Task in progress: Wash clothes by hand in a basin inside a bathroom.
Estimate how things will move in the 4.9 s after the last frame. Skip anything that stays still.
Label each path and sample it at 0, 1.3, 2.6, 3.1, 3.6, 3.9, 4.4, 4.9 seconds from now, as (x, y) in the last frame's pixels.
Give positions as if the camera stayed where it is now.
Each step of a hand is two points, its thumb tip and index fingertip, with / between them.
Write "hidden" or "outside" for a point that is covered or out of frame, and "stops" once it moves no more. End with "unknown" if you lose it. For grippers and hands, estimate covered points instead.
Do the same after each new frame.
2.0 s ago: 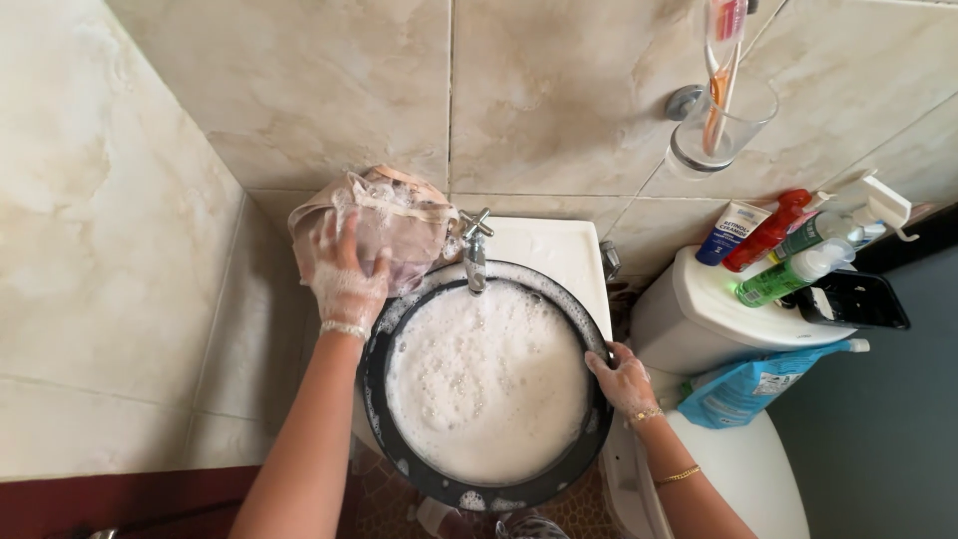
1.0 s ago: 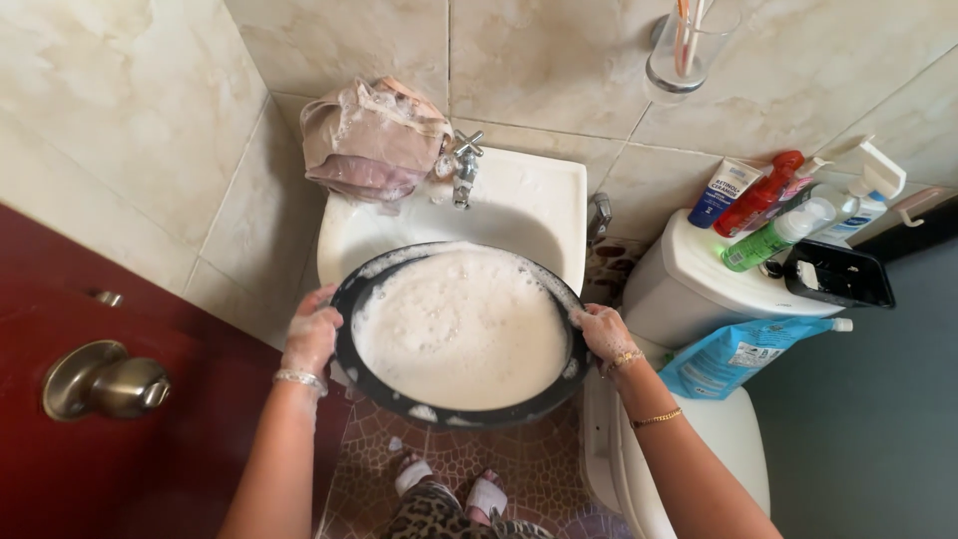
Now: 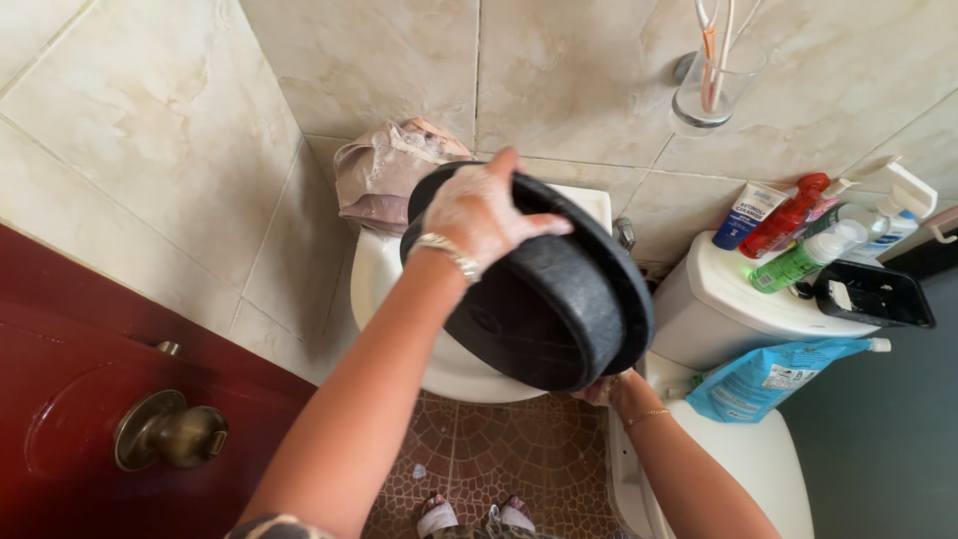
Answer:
black plastic basin: (531, 284) (482, 345) (461, 339) (469, 341) (485, 335) (484, 334) (480, 336) (476, 338)
chrome handheld bidet sprayer: (623, 235) (623, 235) (616, 244) (640, 236) (541, 328) (544, 319) (537, 339) (550, 335)
left hand: (564, 231)/(514, 178) (394, 359)/(377, 361) (519, 351)/(497, 314) (528, 349)/(503, 307) (515, 299)/(513, 294) (518, 314)/(517, 299) (516, 307)/(519, 300) (504, 283)/(500, 298)
right hand: (582, 342)/(577, 351) (586, 335)/(583, 329) (601, 258)/(609, 251) (624, 248)/(635, 246) (545, 351)/(544, 332) (546, 337)/(545, 326) (544, 357)/(539, 346) (551, 352)/(550, 334)

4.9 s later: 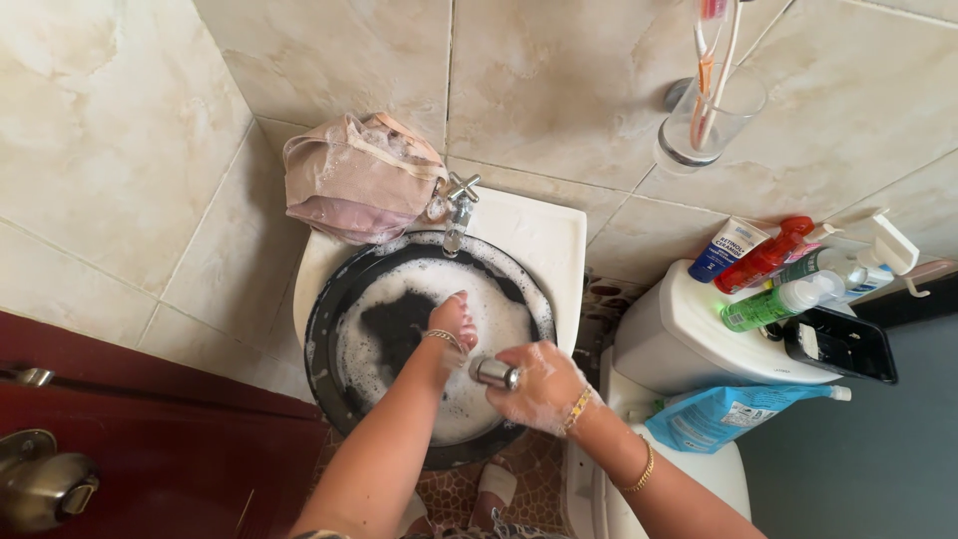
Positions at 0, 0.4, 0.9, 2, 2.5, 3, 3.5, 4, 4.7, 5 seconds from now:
chrome handheld bidet sprayer: (495, 373) (501, 367) (500, 383) (568, 321) (536, 369) (475, 364) (422, 332) (476, 369) (527, 291) (544, 349)
left hand: (465, 293)/(459, 309) (472, 300)/(473, 305) (435, 380)/(432, 336) (443, 388)/(436, 346) (483, 439)/(461, 383) (486, 408)/(475, 390) (444, 383)/(417, 394) (429, 407)/(403, 390) (435, 410)/(418, 397) (443, 420)/(420, 399)
right hand: (497, 387)/(500, 364) (501, 379)/(503, 363) (508, 396)/(506, 385) (568, 330)/(578, 329) (541, 390)/(531, 379) (476, 386)/(488, 373) (432, 354)/(424, 332) (488, 382)/(499, 371) (543, 315)/(546, 313) (553, 369)/(565, 361)

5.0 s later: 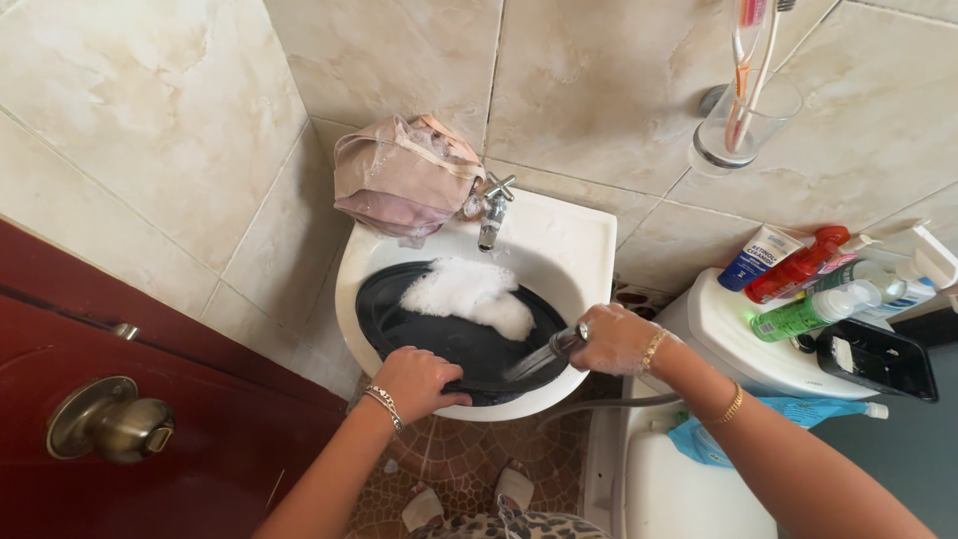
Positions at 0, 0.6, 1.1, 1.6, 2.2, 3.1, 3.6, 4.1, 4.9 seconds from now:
black plastic basin: (463, 334) (465, 334) (464, 337) (445, 336) (463, 268) (469, 278) (481, 267) (463, 261) (428, 343)
chrome handheld bidet sprayer: (569, 338) (525, 273) (524, 331) (575, 306) (646, 301) (487, 374) (477, 403) (585, 360) (599, 379)
left hand: (467, 406)/(445, 385) (472, 406)/(443, 387) (475, 406)/(444, 388) (483, 373)/(445, 327) (518, 275)/(474, 252) (507, 247)/(468, 239) (479, 232)/(435, 242) (440, 223)/(413, 221) (417, 417)/(409, 420)
right hand: (575, 362)/(587, 356) (527, 286)/(545, 294) (534, 356)/(548, 357) (571, 330)/(592, 336) (627, 325)/(637, 333) (486, 393)/(489, 384) (486, 426)/(481, 407) (577, 370)/(587, 372) (583, 400)/(580, 377)

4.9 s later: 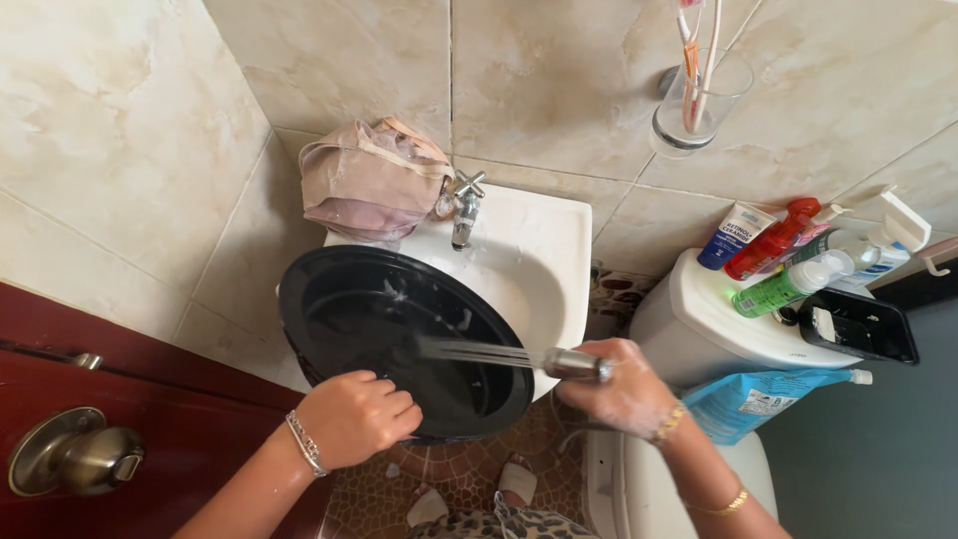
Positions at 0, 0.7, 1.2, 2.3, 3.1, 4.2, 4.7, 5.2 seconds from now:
black plastic basin: (404, 344) (399, 339) (396, 341) (434, 348) (364, 234) (407, 246) (438, 357) (429, 357)
chrome handheld bidet sprayer: (576, 365) (555, 359) (534, 354) (598, 324) (605, 329) (562, 331) (649, 339) (635, 339)
left hand: (398, 419)/(390, 422) (395, 423)/(405, 416) (393, 432)/(408, 420) (432, 360)/(405, 337) (232, 258)/(247, 264) (304, 266)/(285, 269) (410, 452)/(399, 442) (421, 458)/(443, 437)
right hand: (561, 388)/(558, 365) (566, 383)/(574, 376) (539, 371)/(548, 366) (565, 333)/(576, 344) (573, 343)/(580, 350) (549, 349)/(555, 347) (624, 346)/(632, 364) (610, 349)/(624, 372)

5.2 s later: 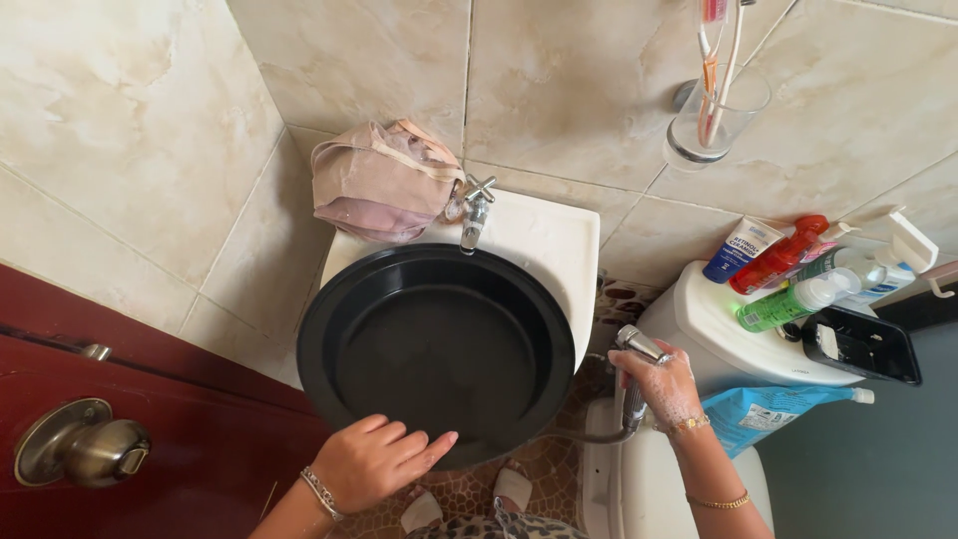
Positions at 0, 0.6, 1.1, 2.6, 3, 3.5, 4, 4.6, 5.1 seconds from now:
black plastic basin: (436, 356) (420, 378) (411, 367) (417, 357) (439, 345) (450, 334) (448, 332) (448, 332) (446, 340)
chrome handheld bidet sprayer: (641, 346) (572, 287) (557, 299) (619, 301) (617, 307) (612, 319) (550, 319) (602, 355) (535, 358)
left hand: (425, 456)/(448, 436) (400, 471)/(437, 452) (391, 465)/(429, 442) (395, 461)/(438, 440) (420, 449)/(462, 434) (431, 431)/(474, 416) (543, 403)/(517, 342) (608, 387)/(585, 395) (533, 372)/(541, 400)
right hand: (616, 355)/(628, 378) (555, 303)/(562, 301) (542, 314)/(556, 305) (605, 315)/(614, 324) (597, 321)/(614, 327) (591, 336)/(598, 342) (526, 317)/(531, 341) (623, 297)/(620, 305) (549, 315)/(555, 309)

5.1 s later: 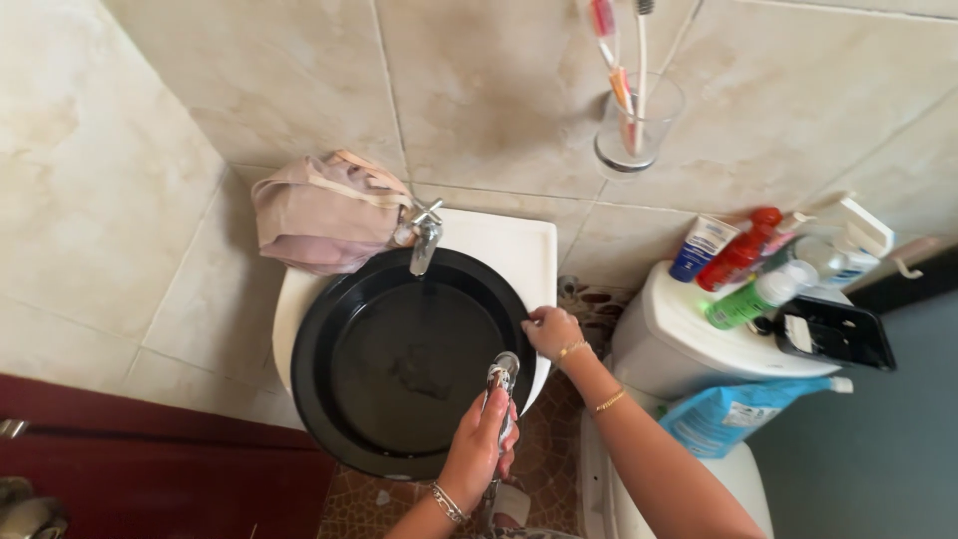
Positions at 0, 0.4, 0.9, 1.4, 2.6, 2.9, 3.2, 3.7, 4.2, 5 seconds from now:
black plastic basin: (413, 362) (376, 365) (397, 357) stops
chrome handheld bidet sprayer: (501, 374) (497, 355) (527, 336) (506, 329) (467, 330) (452, 309) (493, 283) (452, 374) (449, 327) (454, 300)
left hand: (499, 389)/(512, 416) (493, 362)/(507, 391) (528, 332)/(538, 363) (504, 327)/(520, 361) (459, 329)/(485, 362) (456, 302)/(468, 323) (410, 257)/(445, 272) (373, 266)/(390, 262) (410, 268)/(419, 288) (411, 268)/(438, 268)
right hand: (525, 323)/(532, 317) (492, 345)/(503, 347) (491, 287)/(494, 308) (485, 295)/(484, 297) (471, 276)/(458, 305) (476, 317)/(457, 357) (496, 287)/(493, 330) (472, 380)/(466, 409) (464, 329)/(465, 359) (467, 284)/(454, 327)

